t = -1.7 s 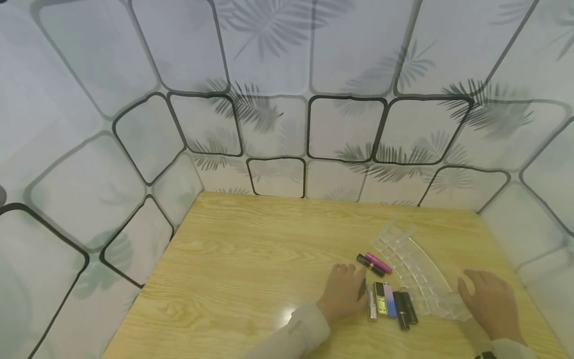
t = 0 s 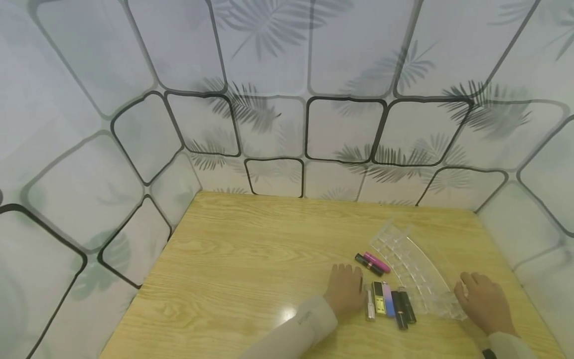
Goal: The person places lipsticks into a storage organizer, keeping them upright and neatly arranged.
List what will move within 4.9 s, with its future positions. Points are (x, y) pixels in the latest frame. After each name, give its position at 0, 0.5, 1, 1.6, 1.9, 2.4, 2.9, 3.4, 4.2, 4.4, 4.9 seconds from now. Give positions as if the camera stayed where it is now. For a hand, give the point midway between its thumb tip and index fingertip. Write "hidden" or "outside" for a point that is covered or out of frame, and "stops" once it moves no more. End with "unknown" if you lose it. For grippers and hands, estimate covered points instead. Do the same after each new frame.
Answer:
dark brown lipstick with silver end: (361, 286) (361, 283) (362, 284) (363, 283) (364, 282) (361, 279) (358, 275) (358, 271) (360, 272) (363, 271) (376, 270)
left hand: (361, 283) (356, 283) (355, 285) (360, 282) (359, 284) (356, 279) (357, 273) (358, 268) (362, 271) (365, 270) (378, 269)

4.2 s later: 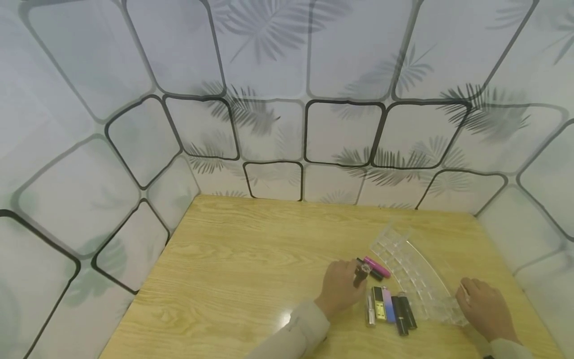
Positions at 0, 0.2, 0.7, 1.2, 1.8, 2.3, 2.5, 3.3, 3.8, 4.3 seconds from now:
dark brown lipstick with silver end: (361, 275) (363, 275) (376, 273) (388, 272) (419, 276) (436, 281) (441, 284) (450, 295) (450, 301) (447, 305)
left hand: (362, 274) (365, 274) (378, 272) (389, 272) (419, 276) (436, 281) (441, 283) (449, 293) (449, 300) (444, 306)

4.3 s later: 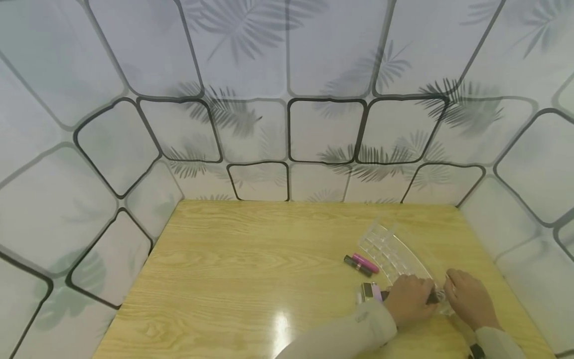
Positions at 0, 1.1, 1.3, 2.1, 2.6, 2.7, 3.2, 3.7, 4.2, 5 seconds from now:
left hand: (431, 298) (422, 290) (418, 287) (367, 279) (358, 289) (358, 292) (361, 298) (361, 298) (358, 297) (356, 286)

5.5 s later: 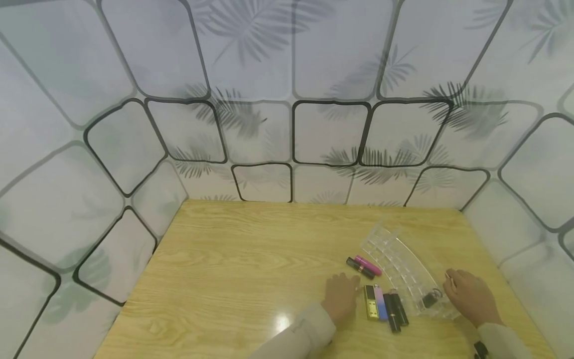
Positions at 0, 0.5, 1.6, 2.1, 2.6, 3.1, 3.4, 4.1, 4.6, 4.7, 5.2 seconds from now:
slim metallic rose-silver lipstick: (358, 288) (360, 274) (362, 256) (361, 252) (382, 257) (417, 266) (424, 270) (427, 275) (428, 279) stops
left hand: (358, 284) (361, 275) (371, 253) (370, 251) (391, 256) (422, 265) (428, 269) (430, 274) (431, 281) stops

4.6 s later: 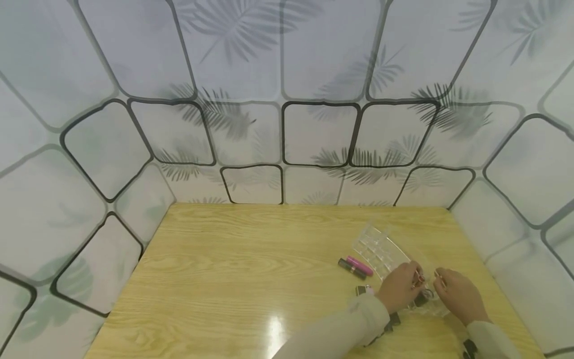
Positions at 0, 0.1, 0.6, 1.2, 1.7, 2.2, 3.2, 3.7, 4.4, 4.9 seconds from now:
left hand: (421, 280) (421, 281) (420, 282) (419, 281) (415, 281) (409, 282) (359, 289) (361, 295) (360, 291) (358, 288)

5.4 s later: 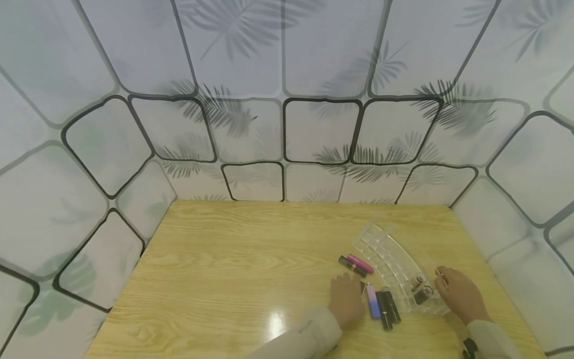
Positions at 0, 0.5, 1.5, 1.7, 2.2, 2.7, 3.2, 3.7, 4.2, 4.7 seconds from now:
square gold and black lipstick: (362, 287) (360, 285) (358, 267) (358, 260) (358, 252) (359, 251) (373, 251) (398, 257) (406, 260) (409, 262)
left hand: (359, 289) (352, 286) (354, 270) (358, 262) (360, 253) (362, 249) (376, 250) (399, 256) (407, 260) (411, 264)

